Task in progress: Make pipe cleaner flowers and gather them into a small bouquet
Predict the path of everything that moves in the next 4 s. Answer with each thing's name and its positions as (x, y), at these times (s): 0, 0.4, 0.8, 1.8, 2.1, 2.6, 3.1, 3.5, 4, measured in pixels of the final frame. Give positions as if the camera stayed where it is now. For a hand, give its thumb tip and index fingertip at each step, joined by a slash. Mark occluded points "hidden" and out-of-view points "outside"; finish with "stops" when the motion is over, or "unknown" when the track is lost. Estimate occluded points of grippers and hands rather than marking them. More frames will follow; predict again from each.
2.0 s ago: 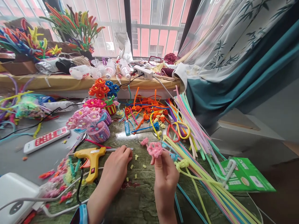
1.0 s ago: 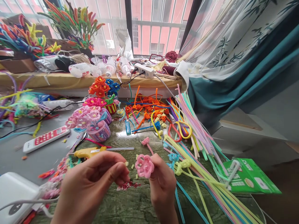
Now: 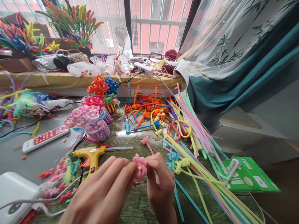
pink pipe cleaner flower: (140, 167) (138, 167) (140, 167) (143, 173) (142, 173) (144, 171) (140, 172) stops
small yellow pipe cleaner snippet: (139, 167) (139, 167) (139, 167) (142, 172) (142, 171) (144, 171) (142, 171) stops
left hand: (127, 185)/(135, 173) (127, 184)/(135, 175) (126, 186)/(135, 171) (129, 177)/(137, 172) (125, 172)/(136, 175) unknown

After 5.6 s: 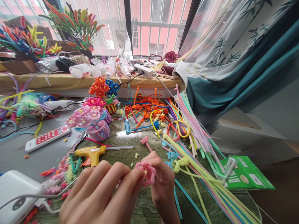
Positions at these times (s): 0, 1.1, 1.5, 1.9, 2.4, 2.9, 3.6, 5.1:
pink pipe cleaner flower: (145, 172) (148, 168) (151, 165) (155, 154) (144, 152) (142, 145) (136, 146) (140, 147)
small yellow pipe cleaner snippet: (146, 170) (147, 166) (152, 164) (155, 152) hidden hidden (136, 145) hidden
right hand: (144, 168)/(140, 174) (145, 166)/(142, 174) (146, 168)/(145, 161) (155, 164)/(150, 164) (138, 164)/(139, 163) (143, 150)/(143, 155) (135, 151)/(139, 152) (147, 147)/(148, 147)

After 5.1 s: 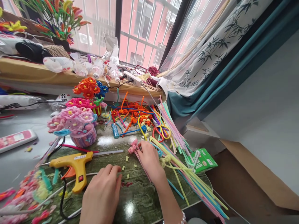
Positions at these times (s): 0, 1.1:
pink pipe cleaner flower: (135, 144) (176, 149)
right hand: (138, 149)/(138, 150) (167, 150)/(163, 149)

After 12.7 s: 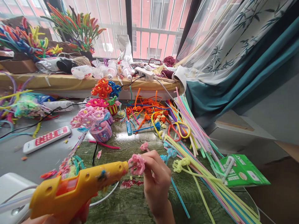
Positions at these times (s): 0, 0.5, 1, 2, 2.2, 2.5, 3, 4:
pink pipe cleaner flower: (137, 164) (143, 159) (170, 165) (165, 156) (164, 156) (167, 155) (159, 159) (151, 170)
yellow hot glue gun: hidden hidden (103, 166) (119, 172) (114, 161) stops
right hand: (143, 161)/(133, 162) (148, 159)/(140, 161) (170, 173)/(161, 172) (165, 162)/(160, 171) (164, 162)/(159, 169) (162, 161)/(158, 161) (145, 170)/(144, 171) (155, 174)/(143, 178)

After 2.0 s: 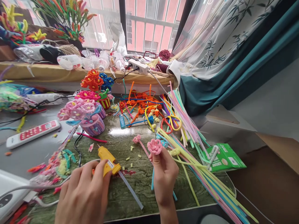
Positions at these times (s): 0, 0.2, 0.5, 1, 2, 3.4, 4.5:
pink pipe cleaner flower: (155, 147) (154, 147) (157, 145) (149, 149) (141, 159) (138, 162) (135, 162)
yellow hot glue gun: (107, 162) (103, 152) stops
small yellow pipe cleaner snippet: hidden hidden hidden hidden (128, 158) (136, 161) (136, 162)
left hand: (110, 173)/(109, 164) (123, 160)/(123, 165) (126, 155)/(127, 161) (128, 158)/(131, 161) (120, 162)/(121, 159) (130, 165)/(133, 161) (114, 166)/(124, 159)
right hand: (154, 153)/(150, 161) (154, 152)/(149, 159) (152, 152)/(148, 152) (135, 160)/(134, 161) (144, 162)/(132, 167) (140, 161)/(130, 166) (139, 162)/(130, 167)

